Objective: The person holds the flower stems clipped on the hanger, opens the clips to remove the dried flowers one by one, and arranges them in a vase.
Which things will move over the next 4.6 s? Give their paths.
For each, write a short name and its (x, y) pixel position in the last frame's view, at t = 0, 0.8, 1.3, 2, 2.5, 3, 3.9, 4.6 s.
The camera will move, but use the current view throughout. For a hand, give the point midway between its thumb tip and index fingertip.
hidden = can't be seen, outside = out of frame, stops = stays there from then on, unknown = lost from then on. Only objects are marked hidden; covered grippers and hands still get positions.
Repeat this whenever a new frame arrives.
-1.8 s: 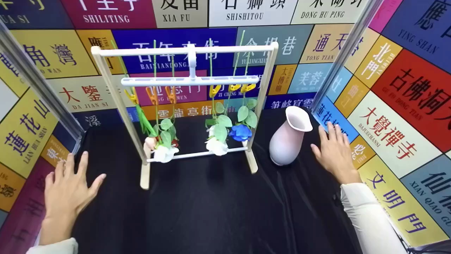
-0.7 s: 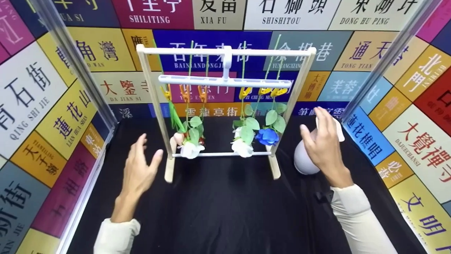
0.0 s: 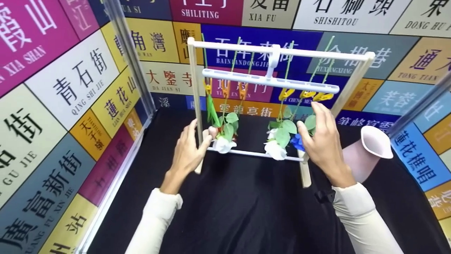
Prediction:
yellow clip: (208, 87) (208, 87) (208, 87) (208, 87) (208, 87) (208, 87) (207, 98) (206, 99)
left hand: (208, 125) (211, 121) (214, 118) (215, 117) (216, 119) (217, 122) (220, 128) (221, 131)
right hand: (309, 109) (259, 102) (240, 103) (235, 103) (227, 103) (222, 101) (213, 97) (208, 95)

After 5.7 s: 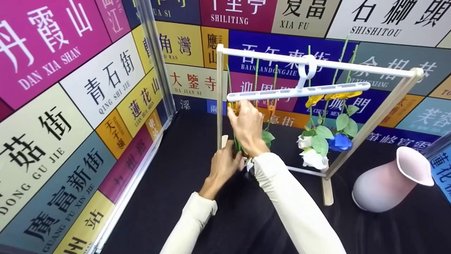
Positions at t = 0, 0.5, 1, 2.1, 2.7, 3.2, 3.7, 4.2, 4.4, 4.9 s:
pink tulip with green stem: (237, 143) (235, 149) (236, 158) (233, 165) (235, 166) (237, 163) (245, 162) (253, 157) (257, 150) (270, 136)
yellow clip: (234, 108) (232, 107) (232, 109) (232, 97) stops
left hand: (242, 145) (240, 157) (242, 169) (243, 184) (245, 183) (235, 166) (235, 153) (233, 147) (234, 145) (234, 138)
right hand: (238, 106) (235, 103) (236, 103) (235, 125) (235, 144) (236, 144) (241, 144) (245, 142) (248, 141) (255, 138)

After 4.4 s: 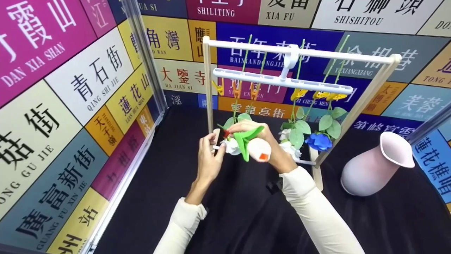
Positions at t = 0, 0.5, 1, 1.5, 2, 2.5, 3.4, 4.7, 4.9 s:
pink tulip with green stem: (246, 140) (257, 125) (269, 114) (285, 111) (306, 108) (323, 105) (379, 90) outside outside
left hand: (224, 136) (224, 129) (229, 123) (234, 122) (238, 121) (240, 123) stops
right hand: (237, 131) (243, 128) (256, 121) (271, 119) (289, 118) (305, 114) (361, 101) (450, 106) (444, 111)

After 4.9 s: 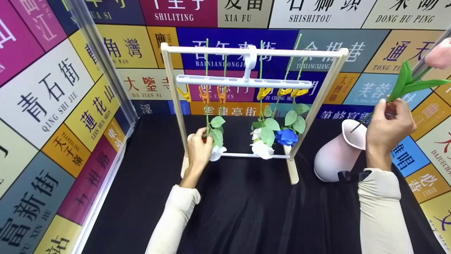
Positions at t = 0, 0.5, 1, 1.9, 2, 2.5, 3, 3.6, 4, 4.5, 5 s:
pink tulip with green stem: (400, 87) (388, 98) (372, 110) (362, 116) (361, 115) (356, 116) (351, 119) (351, 123) stops
right hand: (388, 96) (377, 105) (364, 117) (358, 125) (357, 125) (353, 124) (351, 128) (354, 128) (360, 116) (337, 95) (314, 91)

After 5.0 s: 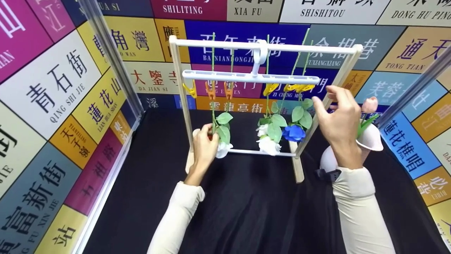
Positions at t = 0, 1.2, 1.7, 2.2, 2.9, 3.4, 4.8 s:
white rose with leafy stem: (219, 128) (221, 127) (221, 129) (218, 132) (220, 134) (222, 137) (221, 150)
left hand: (219, 126) (221, 126) (223, 128) (221, 129) (224, 131) (226, 133) (227, 152)
right hand: (324, 89) (244, 94) (224, 93) (217, 90) stops

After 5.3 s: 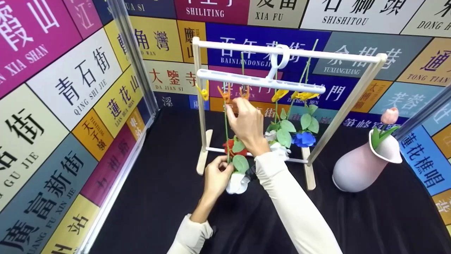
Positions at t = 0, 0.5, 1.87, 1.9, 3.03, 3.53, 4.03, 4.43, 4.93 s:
white rose with leafy stem: (232, 155) (230, 158) (229, 164) (230, 163) hidden (278, 121) (308, 100) (329, 96) (363, 89)
left hand: (237, 159) (235, 162) (222, 159) (222, 158) (228, 134) (233, 129) (243, 127) (250, 122) (255, 121)
right hand: (234, 102) (229, 122) (229, 135) (229, 135) unknown

